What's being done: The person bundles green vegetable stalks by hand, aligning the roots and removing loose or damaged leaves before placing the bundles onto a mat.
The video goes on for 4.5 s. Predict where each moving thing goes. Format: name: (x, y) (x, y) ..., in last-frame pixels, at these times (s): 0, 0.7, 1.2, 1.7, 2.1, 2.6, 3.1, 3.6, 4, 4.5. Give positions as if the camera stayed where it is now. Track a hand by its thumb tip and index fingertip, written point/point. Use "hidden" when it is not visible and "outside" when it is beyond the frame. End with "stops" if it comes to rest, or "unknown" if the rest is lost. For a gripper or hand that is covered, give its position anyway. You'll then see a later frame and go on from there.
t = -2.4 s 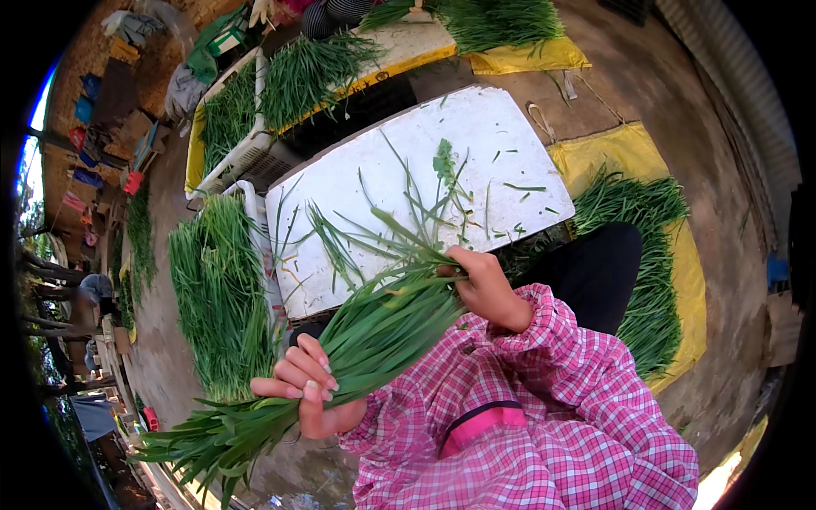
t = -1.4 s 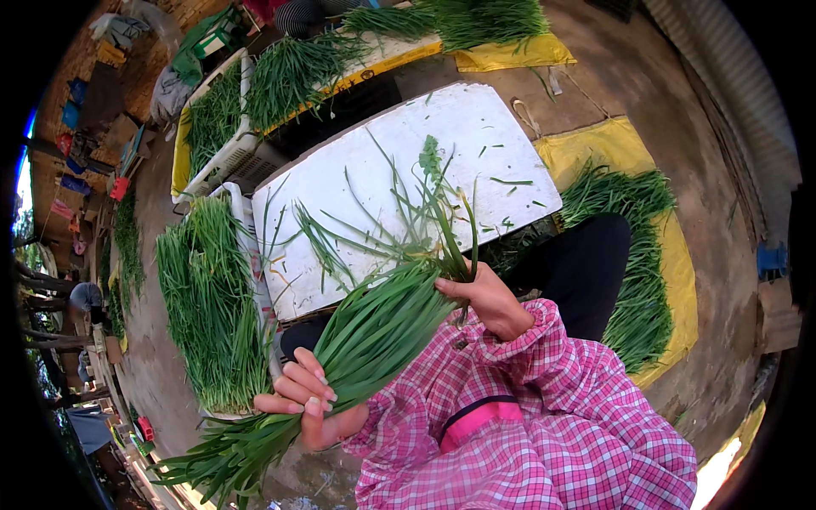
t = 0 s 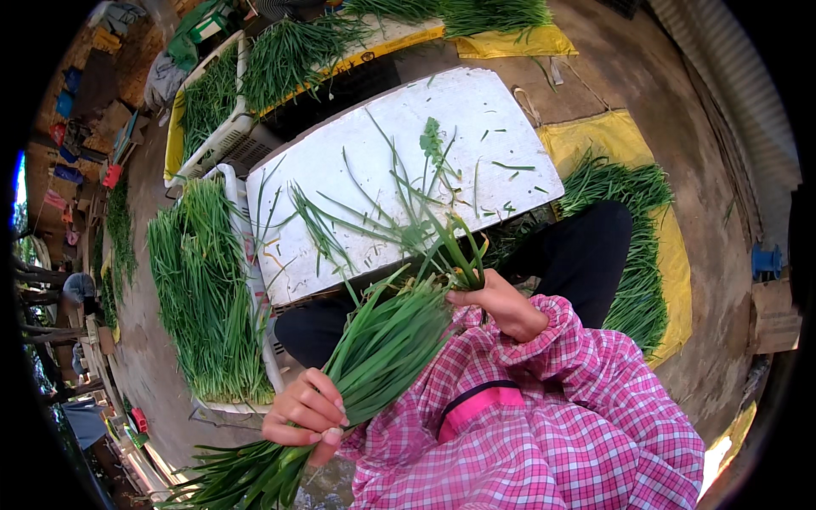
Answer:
bunch of green chives: (351, 385) (283, 370) (377, 268) (371, 255) (362, 256) (323, 277) (339, 287) (336, 264) (339, 267) (327, 267)
handful of damaged chive leaves: (467, 268) (577, 167) (448, 283) (436, 274) (480, 218) (602, 205) hidden hidden hidden hidden
left hand: (339, 435)/(308, 435) (225, 401)/(222, 399) (391, 256)/(398, 248) (426, 270)/(411, 247) (419, 270)/(410, 251) (379, 274)/(364, 259) (412, 292)/(399, 278) (364, 261)/(351, 234) (354, 266)/(348, 229) (338, 274)/(331, 231)
right hand: (448, 295)/(441, 287) (550, 168)/(546, 164) (439, 261)/(412, 246) (425, 237)/(410, 225) (461, 159)/(444, 136) (597, 223)/(539, 160) (411, 234)/(411, 229) (428, 269)/(413, 247) (424, 274)/(396, 235) (424, 287)/(392, 249)

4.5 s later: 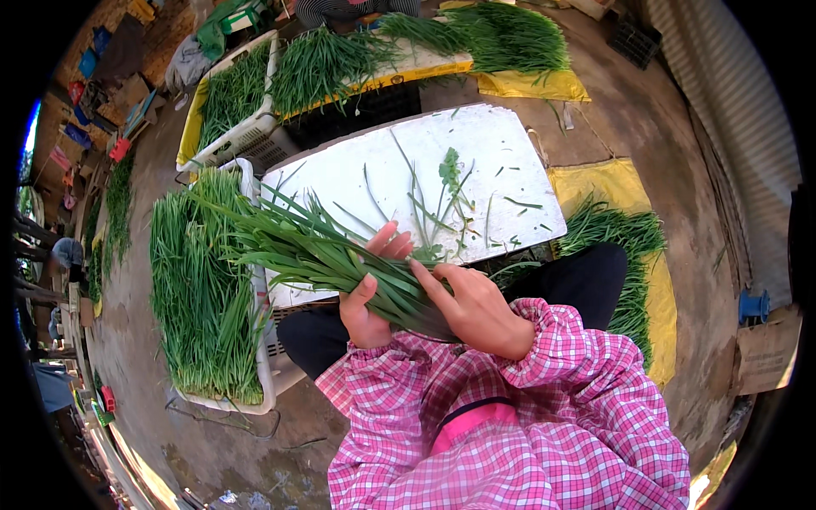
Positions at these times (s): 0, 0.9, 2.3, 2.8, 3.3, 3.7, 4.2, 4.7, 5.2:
bunch of green chives: (357, 270) (346, 290) (338, 337) (348, 343) (354, 388) (387, 385) (366, 384) (348, 399) (370, 381)
few loose chive leaves: hidden hidden (484, 282) (502, 268) hidden hidden hidden (497, 319) (524, 277)
left hand: (369, 278)/(364, 237) (382, 293)/(365, 266) (211, 372)/(245, 369) (222, 395)/(239, 370) (281, 487)/(238, 453) (340, 507)/(290, 491) (319, 471)/(268, 441) (286, 497)/(246, 470) (312, 475)/(265, 439)
right hand: (442, 300)/(419, 261) (438, 325)/(444, 315) (461, 303)/(464, 288) (476, 294)/(470, 282) (472, 331)/(468, 322) (451, 342)/(441, 341) (449, 335)/(453, 339) (466, 326)/(463, 308) (493, 277)/(485, 290)

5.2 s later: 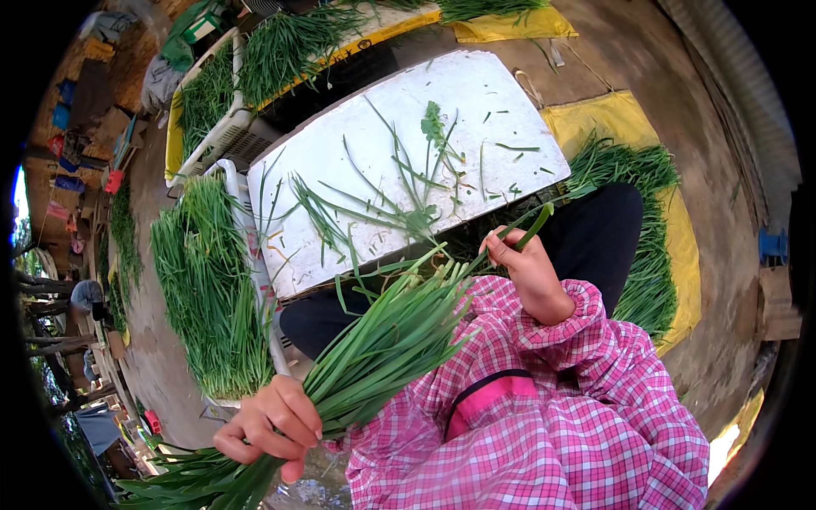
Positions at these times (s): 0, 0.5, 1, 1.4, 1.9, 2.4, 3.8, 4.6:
bunch of green chives: (351, 376) (370, 379) (356, 401) (360, 420) (389, 426) (392, 435) (397, 448) (402, 454)
left hand: (299, 480)/(253, 446) (331, 475)/(287, 448) outside outside outside outside outside outside
right hand: (486, 237)/(480, 252) (511, 226)/(503, 239) (498, 299)/(487, 250) (465, 344)/(457, 306) (460, 346)/(467, 334) (472, 377)/(419, 310) (476, 343)/(463, 303) (456, 283)/(454, 282)

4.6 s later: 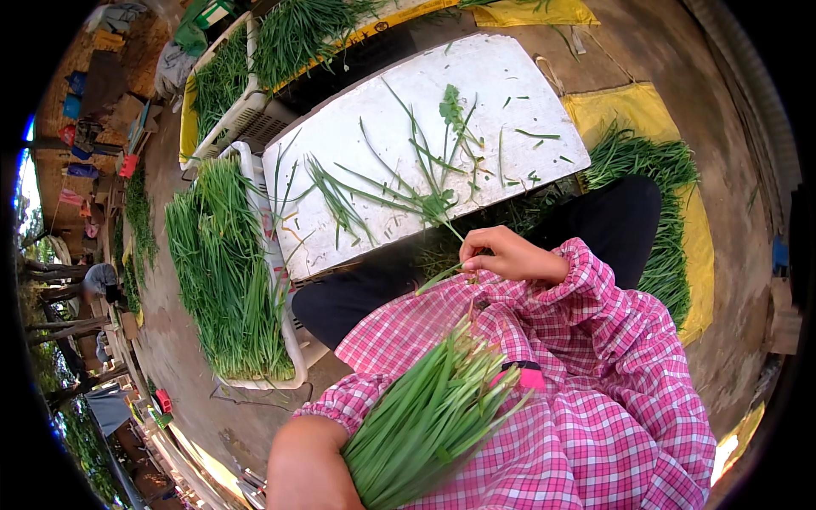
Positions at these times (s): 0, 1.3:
right hand: (473, 269)/(471, 268) (465, 314)/(442, 311)

